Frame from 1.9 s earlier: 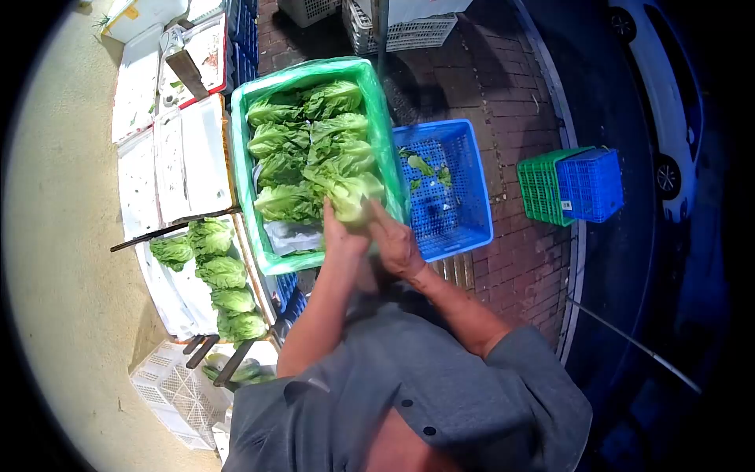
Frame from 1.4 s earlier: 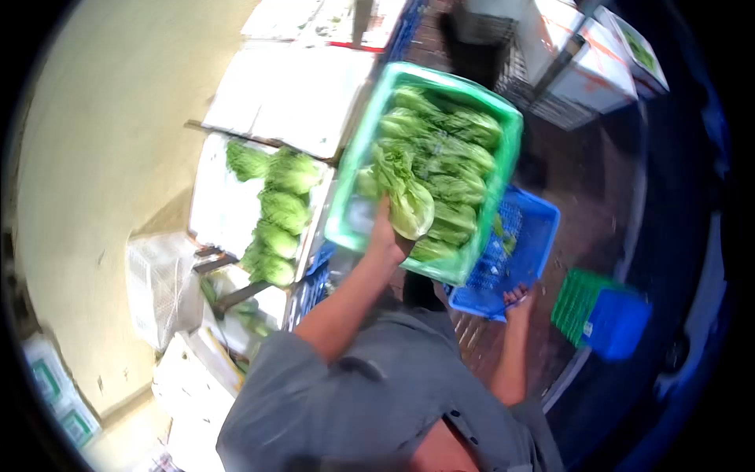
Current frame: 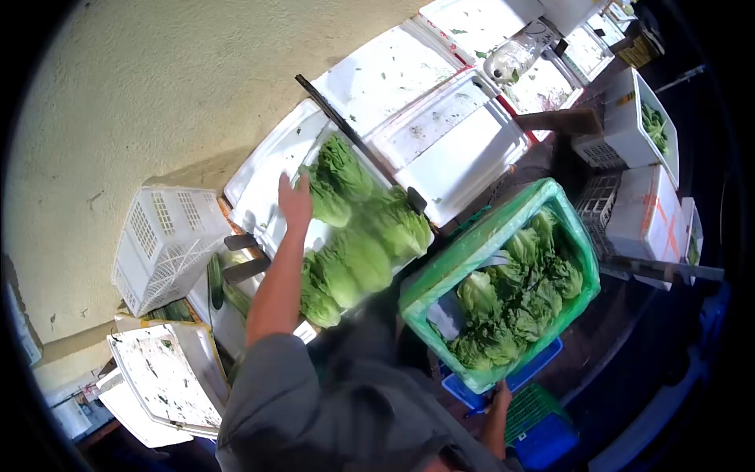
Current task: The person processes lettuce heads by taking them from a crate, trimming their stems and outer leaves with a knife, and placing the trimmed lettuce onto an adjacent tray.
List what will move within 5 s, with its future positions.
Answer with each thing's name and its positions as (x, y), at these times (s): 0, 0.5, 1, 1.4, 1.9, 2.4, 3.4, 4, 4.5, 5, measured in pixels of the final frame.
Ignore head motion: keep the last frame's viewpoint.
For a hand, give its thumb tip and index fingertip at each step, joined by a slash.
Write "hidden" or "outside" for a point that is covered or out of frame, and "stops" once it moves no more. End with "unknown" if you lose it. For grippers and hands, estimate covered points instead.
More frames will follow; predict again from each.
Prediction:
blue-handled knife: (479, 408) (476, 406) (481, 404) (483, 403) (471, 412) (473, 419) (485, 419) (520, 393) stops
green lettuce head: (479, 296) (479, 296) (479, 296) (479, 296) (479, 296) (485, 307) (505, 335) (517, 345) stops
long dark metal bar: (339, 120) (341, 122) (351, 142) stops
left hand: (305, 173)/(284, 172) (326, 98)/(311, 84) (344, 138)/(324, 125) (399, 169)/(389, 154) (482, 300)/(491, 284) (477, 318)/(487, 295) (513, 341)/(511, 339) (515, 352)/(519, 354) stops
right hand: (505, 378)/(496, 382) (499, 377)/(493, 382) (502, 379)/(498, 382) (504, 376)/(500, 380) (489, 387)/(486, 389) (486, 399)/(483, 402) (506, 398)/(503, 391) (512, 398)/(534, 385) stops

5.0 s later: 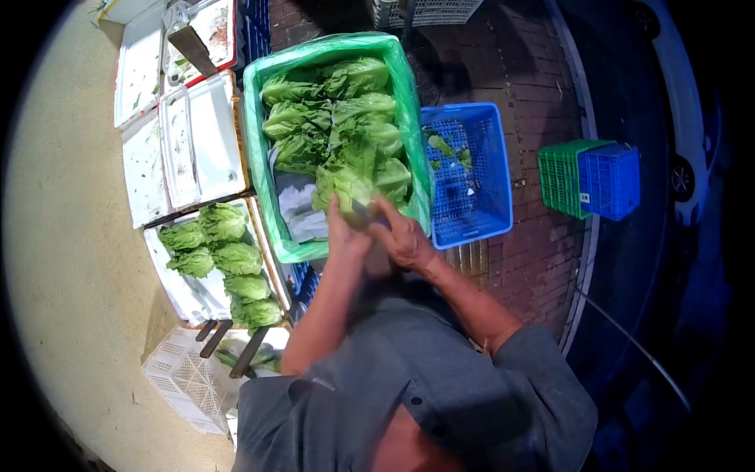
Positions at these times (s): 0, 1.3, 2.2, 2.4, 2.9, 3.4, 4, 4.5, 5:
blue-handled knife: (368, 214) (477, 227) (419, 219) (428, 224) (452, 237) (461, 262) (462, 260) (459, 257) (400, 209)
green lettuce head: (350, 184) (210, 279) (207, 286) (201, 282) stops
green lettuce head: (301, 153) (301, 153) (301, 153) (301, 153) (301, 153) (301, 153) (309, 154) (307, 164) (337, 187)
loose lettuce leaf: hidden (378, 166) (412, 168) (406, 168) (465, 176) (461, 167) stops
left hand: (333, 193)/(357, 186) (207, 283)/(217, 276) (205, 288)/(213, 291) (193, 291)/(196, 295) (298, 179)/(293, 173) (288, 159)/(271, 147) (303, 179)/(284, 154) (304, 189)/(286, 164) (315, 193)/(337, 183)
right hand: (375, 228)/(376, 197) (497, 193)/(482, 199) (399, 182)/(407, 176) (381, 181)/(391, 182) (442, 198)/(445, 198) (447, 233)/(449, 238) (450, 235)/(453, 240) (444, 231)/(447, 236) (399, 216)/(397, 195)

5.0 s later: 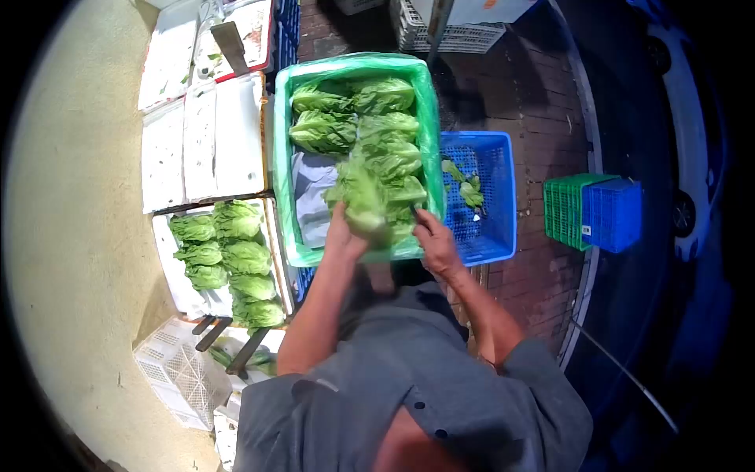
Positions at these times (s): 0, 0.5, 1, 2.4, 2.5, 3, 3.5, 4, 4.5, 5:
blue-handled knife: (419, 222) (409, 234) (406, 230) (447, 266) (452, 271) (439, 275) (425, 284) (435, 245) (454, 245) (472, 245)
green lettuce head: (359, 197) (383, 208) (384, 205) (445, 195) (452, 199) (442, 208) (417, 212) (409, 198) (422, 197) (427, 192)
left hand: (338, 200)/(360, 193) (368, 212)/(390, 203) (372, 212)/(392, 204) (435, 239)/(417, 202) (439, 248)/(425, 207) (397, 203)/(386, 188) (384, 201)/(414, 197) (386, 195)/(403, 189) (389, 194)/(414, 189) (420, 200)/(429, 199)
right hand: (417, 228)/(417, 209) (399, 243)/(415, 209) (406, 239)/(415, 208) (448, 234)/(442, 220) (467, 228)/(446, 221) (457, 221)/(432, 215) (440, 219)/(414, 216) (425, 235)/(434, 225) (432, 234)/(438, 230) (450, 230)/(454, 224)

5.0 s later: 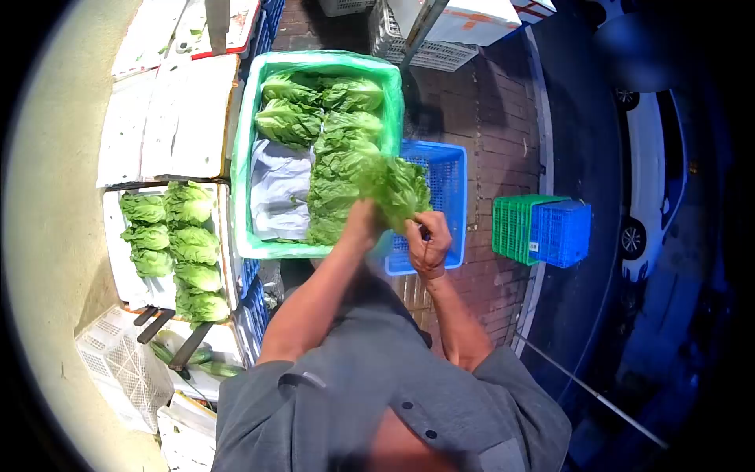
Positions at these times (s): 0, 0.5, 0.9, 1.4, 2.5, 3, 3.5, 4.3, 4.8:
blue-handled knife: (429, 242) (445, 243) (432, 272) (407, 250) (381, 256) (339, 188) (297, 120) (328, 182) (358, 206)
green lettuce head: (387, 189) (361, 181) (207, 219) (112, 251) (107, 228) stops
green lettuce head: (288, 123) (288, 123) (288, 123) (288, 123) (288, 123) (281, 118) (283, 124) (313, 162) (343, 181)
ruffled outer lettuce leaf: (409, 198) (484, 191) hidden hidden hidden hidden hidden hidden (410, 180)
left hand: (381, 195)/(389, 195) (343, 178)/(363, 173) (193, 239)/(206, 225) (104, 261)/(109, 256) (103, 244)/(106, 251) (263, 166)/(269, 164) (257, 206)/(261, 206) (278, 155)/(301, 150) (318, 176)/(343, 174)
right hand: (411, 223)/(415, 217) (463, 220)/(462, 219) (428, 240)/(428, 243) (392, 226)/(396, 228) (366, 218)/(373, 221) (262, 121)/(267, 114) (259, 124)/(264, 113) (315, 186)/(319, 157) (347, 214)/(362, 181)

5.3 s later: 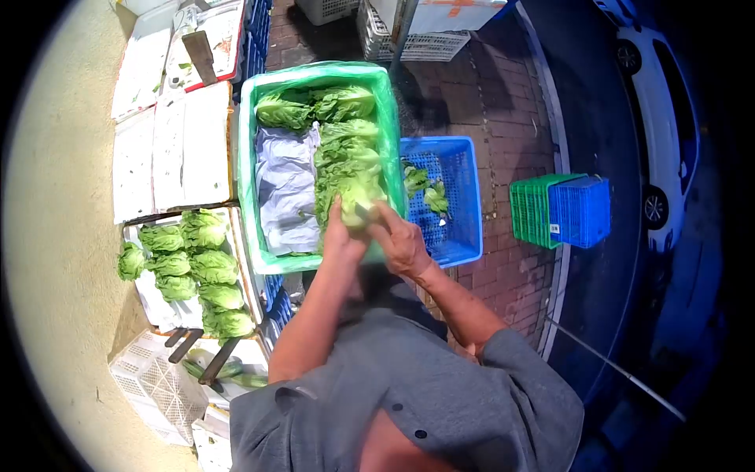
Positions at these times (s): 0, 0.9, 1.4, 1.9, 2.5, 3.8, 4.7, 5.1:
blue-handled knife: (368, 216) (401, 233) (457, 266) (326, 242) (176, 208) (169, 206) (294, 118) (274, 106)
green lettuce head: (356, 197) (374, 203) (281, 211) (197, 247) (203, 228) stops
left hand: (337, 198)/(359, 192) (357, 202)/(375, 196) (273, 228)/(273, 219) (193, 265)/(194, 260) (204, 234)/(203, 234) (190, 229)/(196, 233) (227, 254)/(232, 251) (238, 241)/(243, 238)
right hand: (375, 229)/(377, 203) (404, 237)/(402, 215) (473, 228)/(458, 239) (257, 211)/(263, 210) (175, 212)/(182, 206) (167, 213)/(170, 205) (263, 120)/(265, 98) (270, 115)/(275, 93)

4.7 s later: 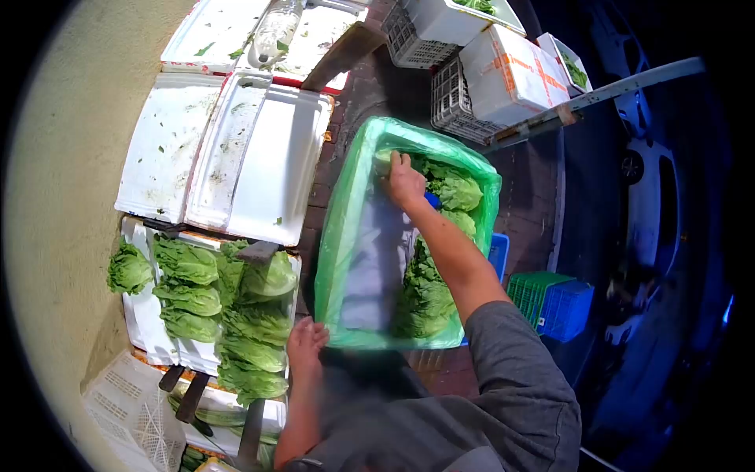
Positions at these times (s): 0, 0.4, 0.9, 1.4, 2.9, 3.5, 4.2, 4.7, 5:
blue-handled knife: (425, 196) (409, 173) (442, 193) (466, 203) (508, 357) (517, 343) stops
green lettuce head: (399, 165) (405, 163) (428, 172) (442, 185) (483, 304) (483, 307) (481, 309) stops
crumpled pale paper sheet: (377, 254) (377, 254) (377, 254) (374, 231) (398, 257) stops
left hand: (308, 326)/(308, 320) (331, 317)/(331, 311) (434, 263)/(427, 249) (430, 218)/(414, 201) (487, 311)/(483, 304) (488, 312)/(494, 306) (487, 315)/(492, 309) stops
right hand: (385, 179)/(396, 155) (402, 181)/(416, 158) (433, 200)/(446, 174) (452, 206)/(467, 183) (515, 334)/(505, 329) (511, 348)/(526, 325) stops

